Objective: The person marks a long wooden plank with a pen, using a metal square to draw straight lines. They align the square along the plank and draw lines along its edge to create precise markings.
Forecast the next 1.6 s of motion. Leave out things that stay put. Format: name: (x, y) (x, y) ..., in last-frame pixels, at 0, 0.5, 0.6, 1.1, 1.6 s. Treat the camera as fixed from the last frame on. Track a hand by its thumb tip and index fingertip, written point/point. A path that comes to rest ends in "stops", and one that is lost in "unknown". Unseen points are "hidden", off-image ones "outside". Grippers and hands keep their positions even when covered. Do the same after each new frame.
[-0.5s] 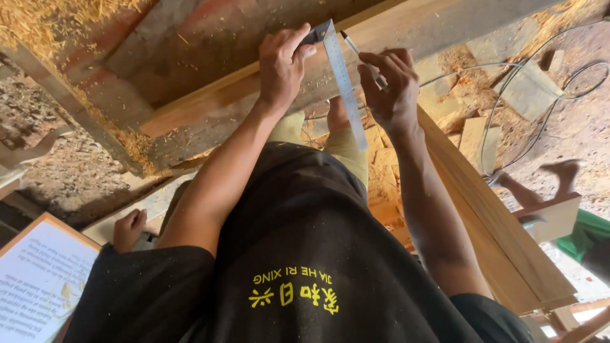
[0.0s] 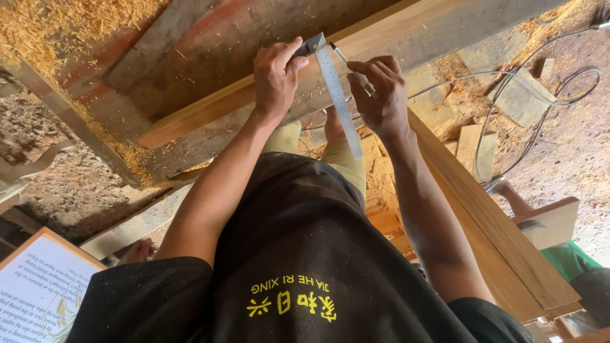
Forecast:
marking pen: (353, 68) (350, 68) (349, 69) (369, 105) (365, 104)
left hand: (303, 60)/(298, 39) (305, 60)/(298, 39) (305, 60)/(298, 39) (305, 60)/(300, 41) (300, 59)/(288, 57)
right hand: (350, 74)/(349, 67) (347, 73)/(346, 66) (346, 75)/(345, 68) (365, 109)/(364, 108) (348, 100)/(349, 91)

